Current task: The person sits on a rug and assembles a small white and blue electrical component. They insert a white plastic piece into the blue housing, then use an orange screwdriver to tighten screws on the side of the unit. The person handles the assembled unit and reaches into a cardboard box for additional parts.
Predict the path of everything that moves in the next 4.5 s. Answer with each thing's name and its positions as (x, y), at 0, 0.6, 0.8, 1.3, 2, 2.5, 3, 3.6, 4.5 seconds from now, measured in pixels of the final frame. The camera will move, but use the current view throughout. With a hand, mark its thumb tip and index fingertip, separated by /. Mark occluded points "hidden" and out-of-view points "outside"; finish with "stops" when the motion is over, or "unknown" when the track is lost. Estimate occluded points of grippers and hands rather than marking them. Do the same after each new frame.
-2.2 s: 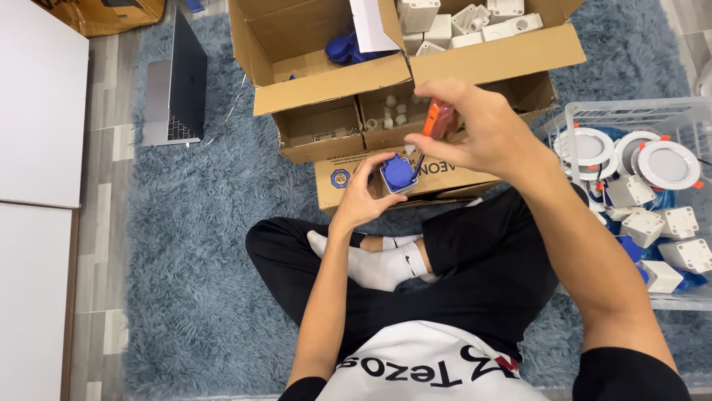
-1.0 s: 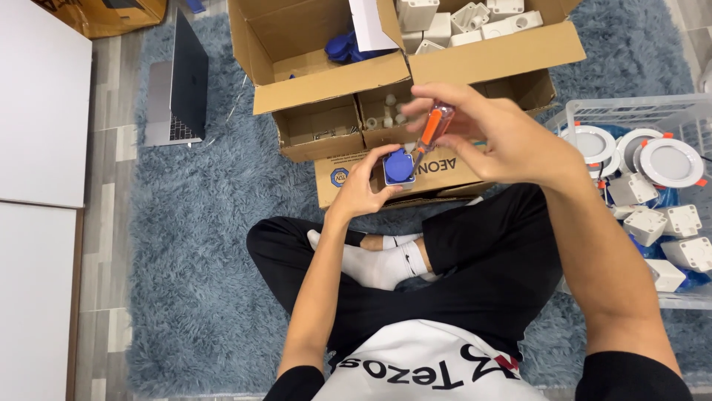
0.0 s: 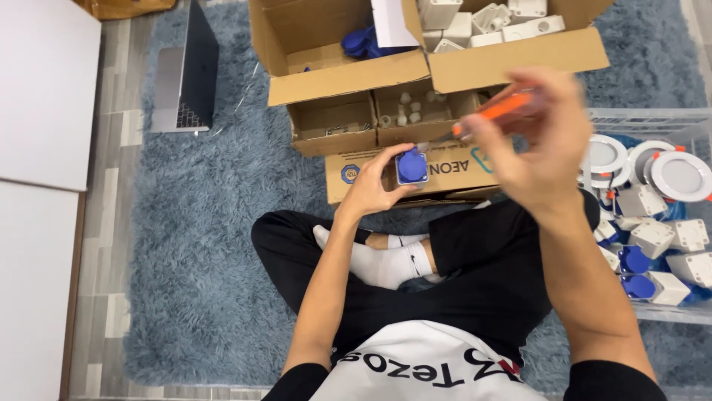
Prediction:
orange-handled screwdriver: (489, 119) (391, 120) (394, 119) (401, 116) (431, 108) (447, 113) (454, 121) (482, 151) (527, 163)
small metal screw: hidden hidden hidden hidden (354, 119) (352, 107) (350, 114) (364, 139) (404, 176)
left hand: (418, 187)/(412, 146) (419, 188)/(412, 146) (417, 189)/(411, 146) (419, 191)/(414, 144) (417, 191)/(412, 142) (388, 164)/(382, 149) (358, 129)/(341, 113) (359, 142)/(361, 136) (404, 180)/(408, 171)
right hand: (467, 112)/(508, 77) (380, 128)/(393, 111) (386, 126)/(397, 107) (396, 116)/(410, 95) (447, 103)/(473, 80) (475, 111)/(501, 97) (482, 118)/(512, 108) (520, 156)/(547, 145) (566, 158)/(617, 122)

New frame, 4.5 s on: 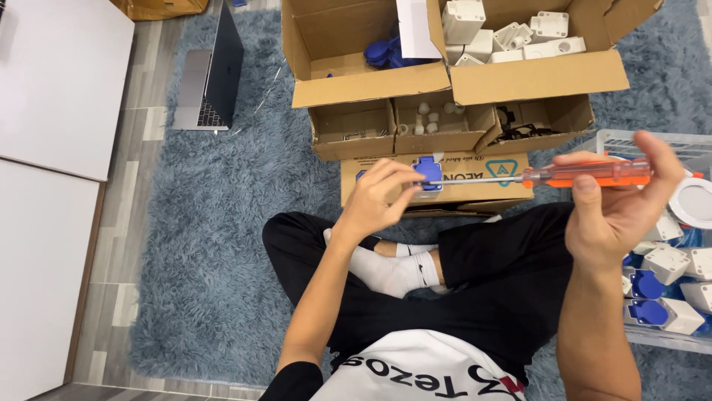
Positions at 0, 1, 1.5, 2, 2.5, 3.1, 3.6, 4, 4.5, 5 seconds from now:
orange-handled screwdriver: (545, 176) (545, 151) (519, 140) (497, 135) (507, 138) stops
small metal screw: (421, 183) (474, 187) (460, 181) stops
left hand: (420, 188)/(424, 179) (447, 204)/(435, 167) (432, 201)/(440, 166) (439, 202)/(440, 167) stops
right hand: (584, 173)/(638, 141) (554, 145)/(592, 107) (518, 135)/(549, 96) (500, 145)/(517, 87) (471, 141)/(517, 93) (502, 145)/(515, 85) (470, 141)/(514, 90) (506, 151)/(512, 88) (476, 136)/(513, 97) (511, 148)/(509, 90)

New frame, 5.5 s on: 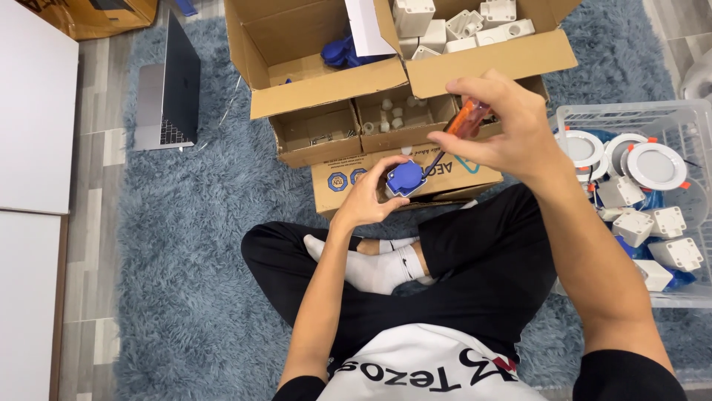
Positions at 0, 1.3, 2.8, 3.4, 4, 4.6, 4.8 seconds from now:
right hand: (431, 133)/(452, 91) (434, 143)/(444, 88) (461, 145)/(442, 94) (423, 135)/(436, 89) (427, 138)/(433, 96) (440, 143)/(441, 88) (428, 138)/(442, 90)

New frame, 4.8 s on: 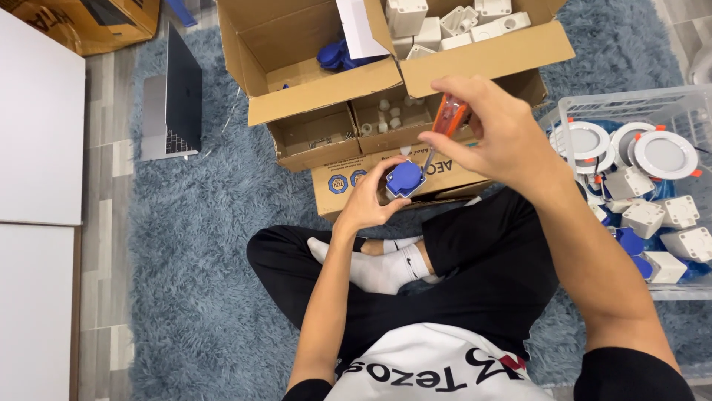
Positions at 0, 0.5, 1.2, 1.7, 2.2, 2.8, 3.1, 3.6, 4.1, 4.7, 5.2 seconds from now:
orange-handled screwdriver: (443, 125) (472, 116) (429, 110) (393, 108) (369, 113) (397, 120) (429, 138) (482, 173) (488, 187) (470, 228) (465, 231)
small metal screw: hidden hidden hidden hidden (308, 122) (309, 121) (323, 135) (359, 157) (365, 176) (367, 234) (368, 245)
left hand: (413, 200)/(405, 160) (407, 203)/(397, 157) (258, 258)/(252, 258) (258, 264)/(254, 264) (262, 256)/(260, 266) (271, 261)/(267, 272) (268, 250)/(250, 255) (270, 257)/(253, 259) (268, 261)/(263, 271) (363, 247)/(363, 223) (366, 250)/(363, 244)
right hand: (423, 137)/(434, 88) (483, 111)/(537, 69) (456, 114)/(476, 71) (410, 112)/(431, 82) (380, 120)/(390, 93) (419, 122)/(446, 105) (455, 140)/(490, 127) (517, 177)/(558, 167) (522, 190)/(560, 180) (497, 230)/(524, 215) (491, 227)/(516, 213)

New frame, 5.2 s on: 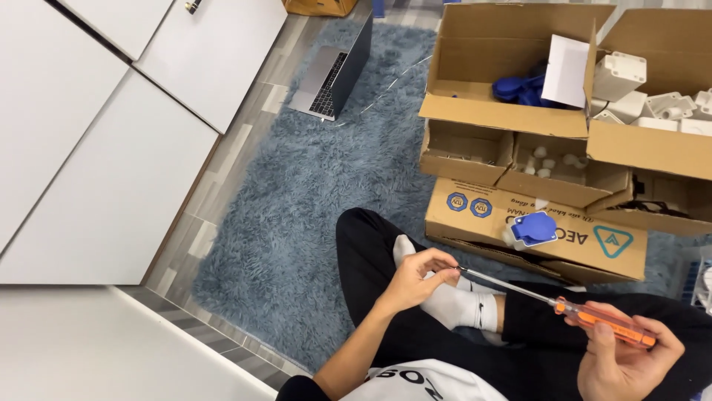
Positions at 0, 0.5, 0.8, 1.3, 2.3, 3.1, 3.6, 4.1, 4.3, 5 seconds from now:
orange-handled screwdriver: (567, 309) (562, 310) (580, 318) (634, 285) (649, 206) (616, 196) (624, 190) (617, 195) (620, 199) (616, 194)
small metal screw: (459, 268) (459, 274) (473, 292) (525, 277) (568, 227) stops
left hand: (456, 273)/(456, 266) (454, 275)/(455, 272) (472, 295)/(470, 291) (514, 252)/(539, 222) (539, 262)/(540, 215) stops
right hand: (602, 320)/(641, 321) (596, 326)/(636, 321) (617, 332)/(656, 319) (659, 296)/outside (652, 209)/(710, 177) (585, 189)/(641, 154) (628, 205)/(647, 143) (576, 190)/(637, 154) (572, 199)/(630, 157) (574, 191)/(617, 159)

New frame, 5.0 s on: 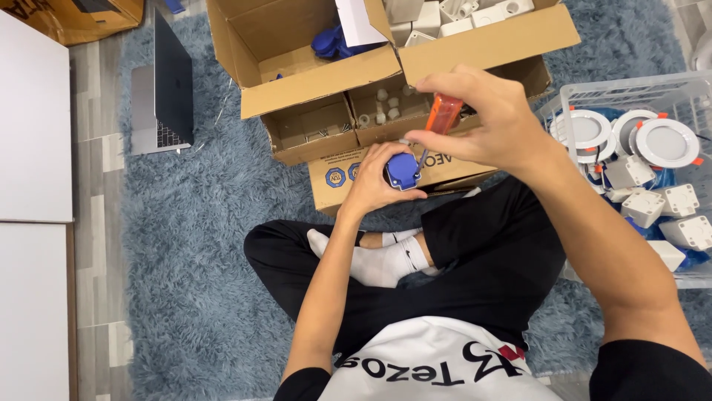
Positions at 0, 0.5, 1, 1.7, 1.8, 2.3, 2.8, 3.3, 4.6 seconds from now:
right hand: (406, 134)/(419, 91) (445, 138)/(418, 87) (405, 136)/(416, 92) (427, 139)/(411, 88) (421, 135)/(410, 93) (446, 136)/(413, 78) (405, 137)/(419, 85) (431, 140)/(412, 86) (425, 148)/(416, 98)

